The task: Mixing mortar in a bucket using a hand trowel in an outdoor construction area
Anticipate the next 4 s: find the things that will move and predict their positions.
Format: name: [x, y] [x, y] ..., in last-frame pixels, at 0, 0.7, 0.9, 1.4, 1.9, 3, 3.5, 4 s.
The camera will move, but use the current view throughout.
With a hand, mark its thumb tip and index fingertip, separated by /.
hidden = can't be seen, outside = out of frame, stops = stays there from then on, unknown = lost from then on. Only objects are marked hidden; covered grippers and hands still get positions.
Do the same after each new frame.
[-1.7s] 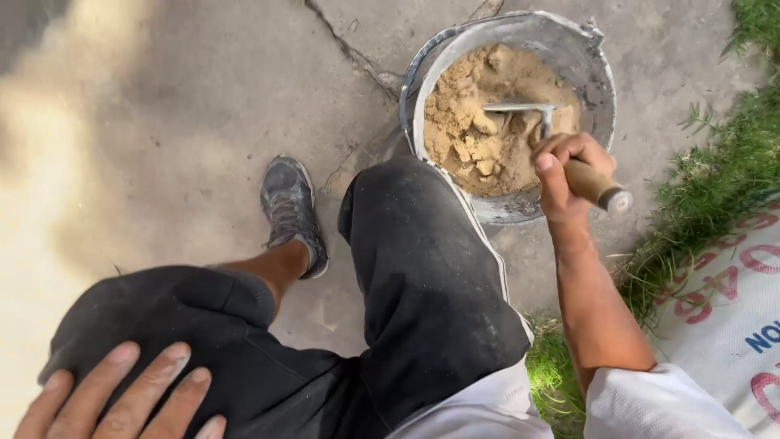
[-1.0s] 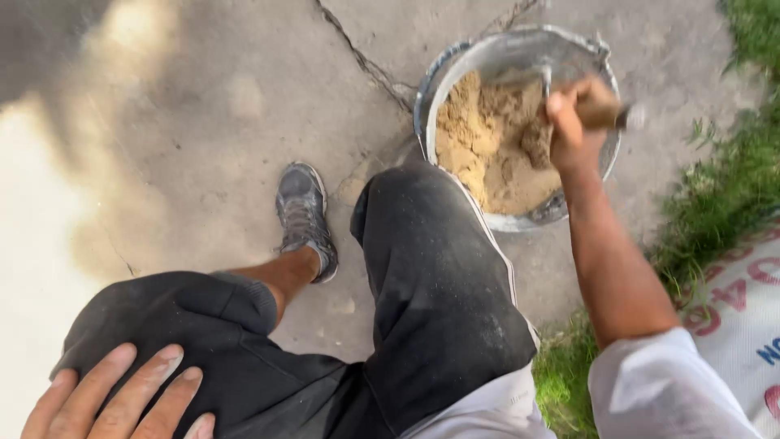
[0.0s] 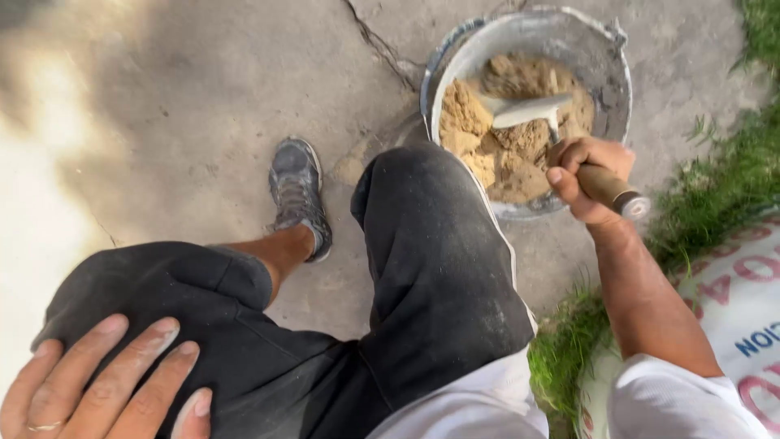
hand trowel with wooden handle: [552, 122] [594, 115] [656, 70] [562, 71] [590, 98] [754, 118] hidden hidden
right hand: [548, 165]/[569, 179] [603, 148]/[610, 163] [673, 114]/[695, 127] [565, 72]/[572, 93] [590, 118]/[601, 140] [673, 89]/[665, 119] unknown

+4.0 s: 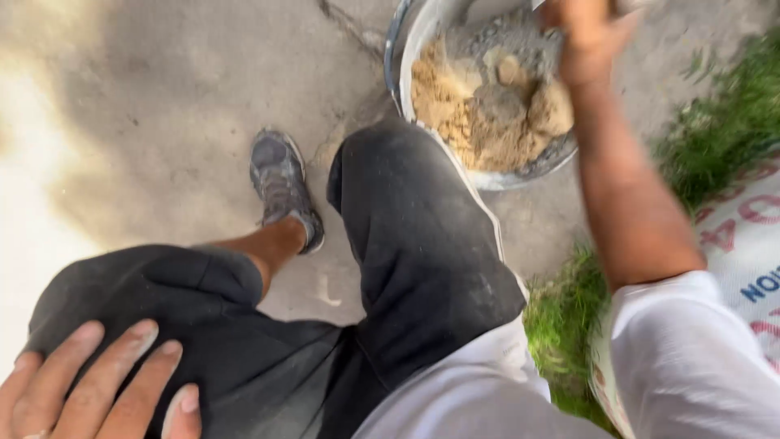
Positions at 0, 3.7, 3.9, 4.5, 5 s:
gray bucket of mortar mix: [500, 78] [534, 98] [536, 115] [550, 165] [550, 165]
left hand: [200, 388]/[181, 341] [583, 135]/[571, 130] [602, 129]/[613, 137] [614, 304]/[600, 269] [331, 307]/[372, 259]

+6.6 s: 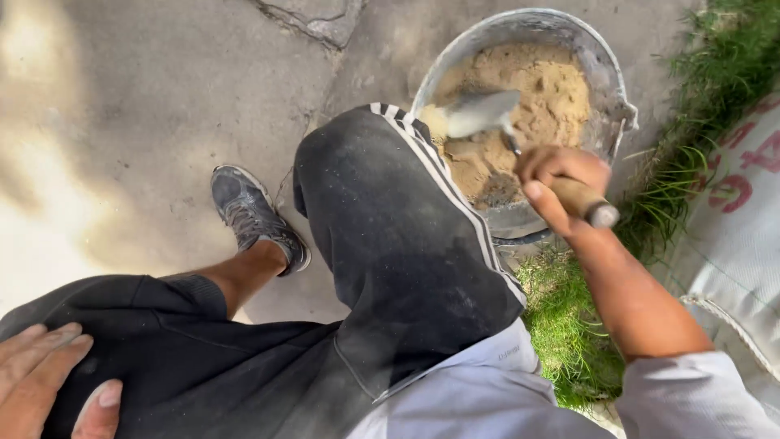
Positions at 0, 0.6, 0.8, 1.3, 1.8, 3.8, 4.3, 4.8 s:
hand trowel with wooden handle: [508, 132] [565, 97] [581, 148] [529, 128] [523, 122] [565, 120] [605, 102] [535, 141]
right hand: [524, 181]/[537, 193] [594, 119]/[601, 134] [607, 193]/[615, 205] [556, 156]/[566, 173] [544, 165]/[549, 179] [617, 153]/[625, 166] [646, 129]/[667, 154] [556, 166]/[567, 170]

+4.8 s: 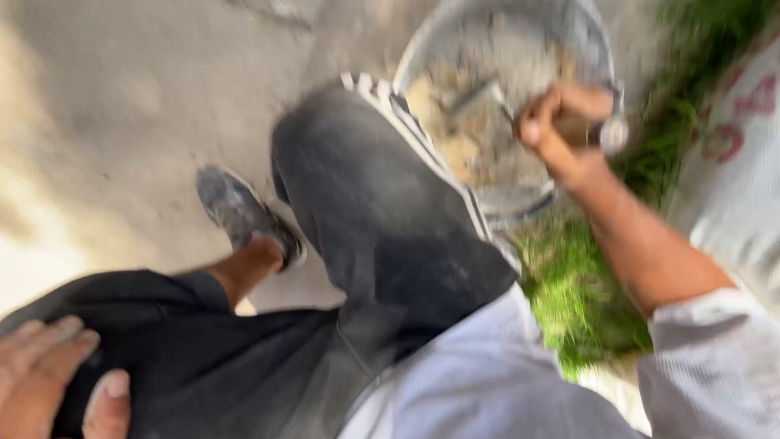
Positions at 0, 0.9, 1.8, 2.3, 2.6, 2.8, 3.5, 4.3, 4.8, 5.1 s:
hand trowel with wooden handle: [502, 104] [576, 29] [531, 95] [630, 1] [701, 53] [601, 67] [617, 94] [596, 147] [523, 134] [542, 165]
gray bucket of mortar mix: [506, 104] [506, 104] [506, 104] [506, 104] [508, 107] [507, 114] [479, 119] [475, 122] stops
right hand: [525, 127]/[538, 130] [616, 41]/[603, 58] [541, 150]/[552, 164] outside/[749, 65] [722, 139]/[707, 122] [627, 81]/[621, 100] [624, 140]/[593, 149] [620, 203]/[594, 219] [507, 185]/[496, 206] [550, 217]/[537, 231]

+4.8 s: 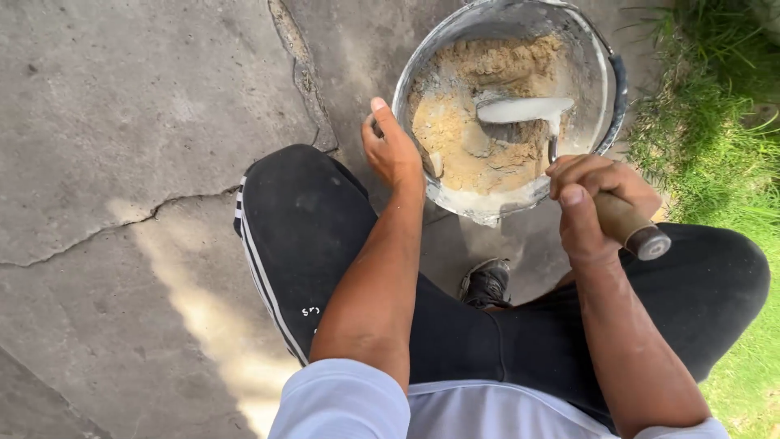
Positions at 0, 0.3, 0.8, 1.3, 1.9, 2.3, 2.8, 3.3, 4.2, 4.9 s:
hand trowel with wooden handle: [555, 124] [594, 130] [588, 33] [645, 89] [565, 131] [552, 83] [556, 108] [611, 57] [568, 165] [541, 136]
right hand: [575, 177]/[580, 195] [639, 170]/[636, 187] [628, 51]/[652, 60] [693, 153]/[694, 174] [589, 186]/[595, 200] [593, 111]/[609, 122] [599, 121]/[611, 130] [668, 77]/[666, 99] [583, 222]/[576, 178] [548, 203]/[550, 159]

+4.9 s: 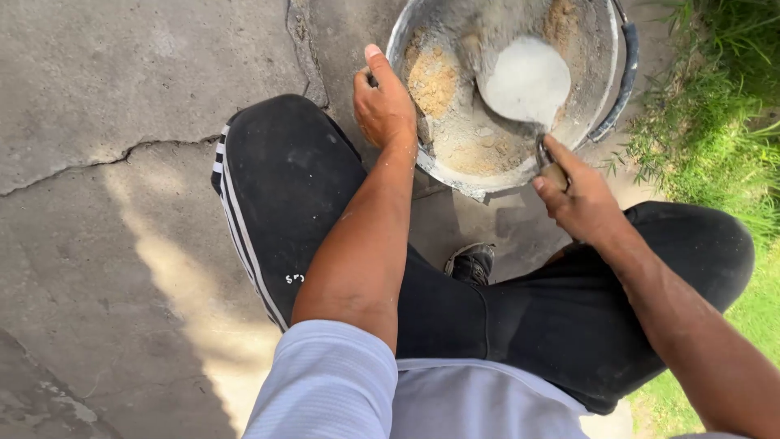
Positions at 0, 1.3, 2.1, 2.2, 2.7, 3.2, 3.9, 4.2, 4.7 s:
hand trowel with wooden handle: [537, 116] [537, 117] [553, 103] [562, 117] [549, 100] [565, 116] [584, 87] [607, 82] [616, 63]
right hand: [537, 187]/[545, 142] [526, 186]/[538, 142] [533, 171]/[545, 132] [545, 184]/[551, 145] [530, 166]/[540, 130] [546, 177]/[551, 141] [560, 160]/[552, 126] [593, 154]/[578, 117] [653, 136]/[636, 90]

